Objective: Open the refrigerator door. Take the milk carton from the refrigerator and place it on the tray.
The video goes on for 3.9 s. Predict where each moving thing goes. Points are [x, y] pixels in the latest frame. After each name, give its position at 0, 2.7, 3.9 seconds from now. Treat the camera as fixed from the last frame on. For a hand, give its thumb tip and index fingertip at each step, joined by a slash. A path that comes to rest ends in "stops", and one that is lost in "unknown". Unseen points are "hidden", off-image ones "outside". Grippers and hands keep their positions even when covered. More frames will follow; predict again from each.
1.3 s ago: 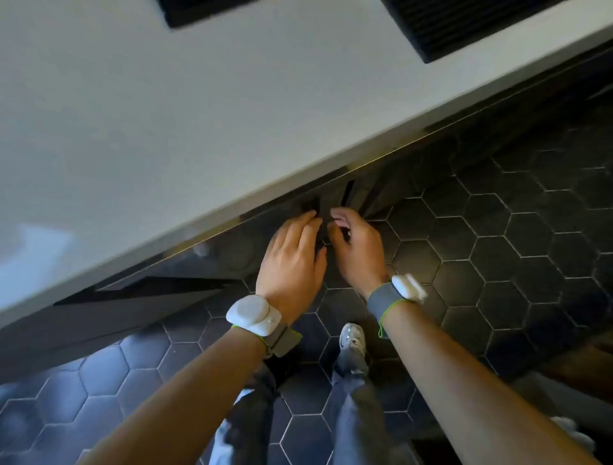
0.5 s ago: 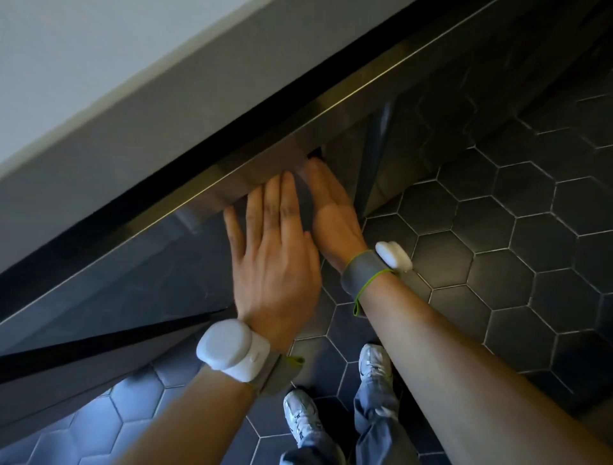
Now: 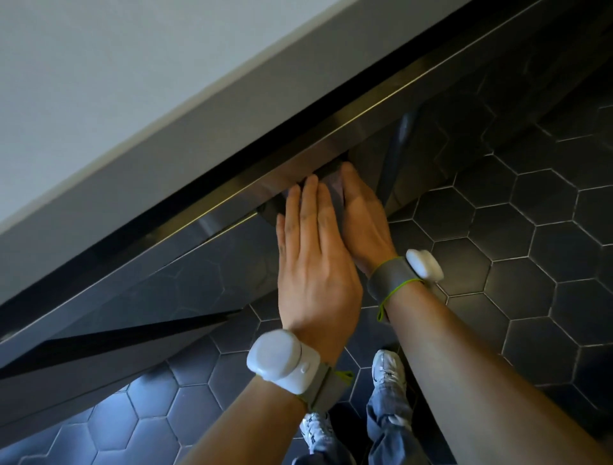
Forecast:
stainless steel refrigerator door: [225, 264] [217, 457] [217, 457]
white milk carton with red base: hidden [267, 269] [245, 219]
left hand: [330, 238]/[312, 191] [270, 333]/[252, 331] [237, 235]/[235, 232]
right hand: [339, 164]/[320, 179] [288, 295]/[282, 304] [248, 219]/[246, 221]

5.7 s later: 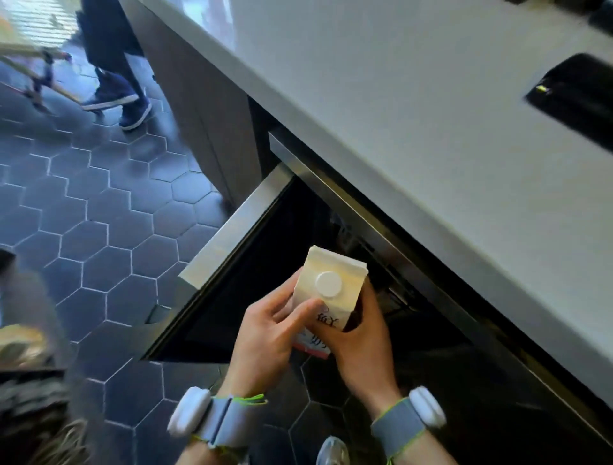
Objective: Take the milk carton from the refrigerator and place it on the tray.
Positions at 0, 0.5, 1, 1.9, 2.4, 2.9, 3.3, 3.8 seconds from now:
white milk carton with red base: [326, 302] [407, 77] outside outside outside outside outside outside
left hand: [314, 307]/[311, 273] outside outside outside outside outside outside outside
right hand: [301, 325]/[337, 275] [371, 81]/outside outside outside outside outside outside outside

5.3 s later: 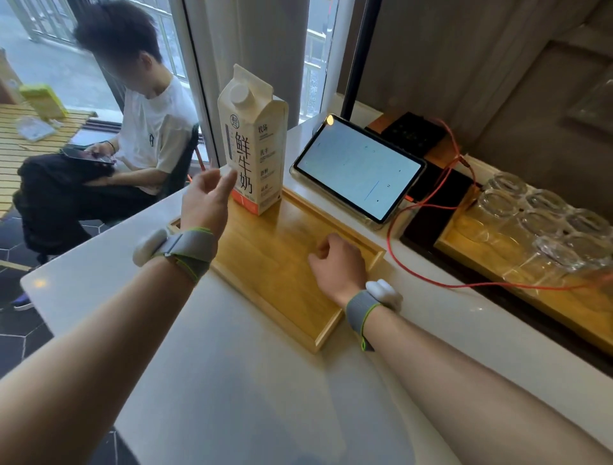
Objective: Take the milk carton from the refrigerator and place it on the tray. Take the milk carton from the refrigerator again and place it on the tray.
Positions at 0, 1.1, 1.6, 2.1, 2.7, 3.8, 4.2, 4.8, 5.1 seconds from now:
left hand: [234, 169]/[227, 172] outside outside outside outside outside outside outside outside
right hand: [314, 254]/[319, 251] outside unknown

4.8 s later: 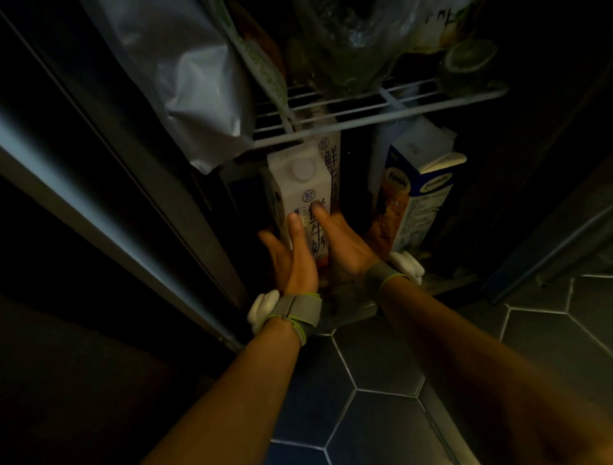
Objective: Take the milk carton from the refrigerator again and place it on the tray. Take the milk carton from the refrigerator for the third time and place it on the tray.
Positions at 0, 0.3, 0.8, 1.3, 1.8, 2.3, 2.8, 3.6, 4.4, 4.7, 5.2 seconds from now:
white milk carton with red base: [303, 206] [358, 221] hidden hidden hidden hidden hidden hidden hidden hidden hidden
left hand: [291, 216]/[262, 217] [345, 232]/[322, 223] unknown
right hand: [307, 201]/[309, 202] [368, 223]/[362, 201] unknown

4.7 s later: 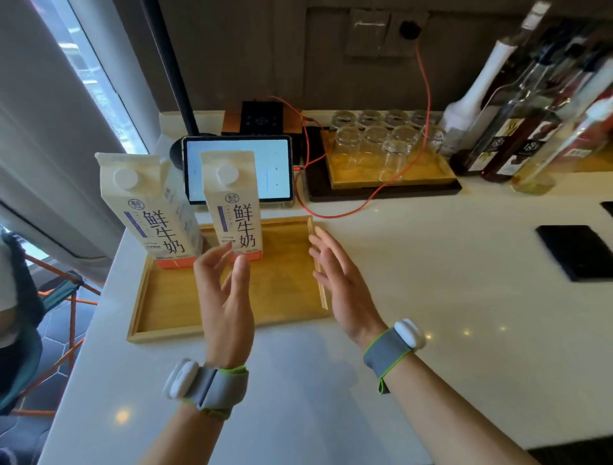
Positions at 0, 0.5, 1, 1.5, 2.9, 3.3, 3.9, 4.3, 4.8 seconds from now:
white milk carton with red base: [438, 341] [438, 341] [438, 341] [438, 341] [438, 341] [437, 345] [434, 350] [437, 359] [450, 377]
left hand: [243, 257]/[233, 247] [529, 387]/[512, 363] outside [541, 464]/outside [422, 341]/[415, 333] unknown
right hand: [322, 247]/[314, 223] outside/[562, 356] outside outside [440, 350]/[435, 344] unknown

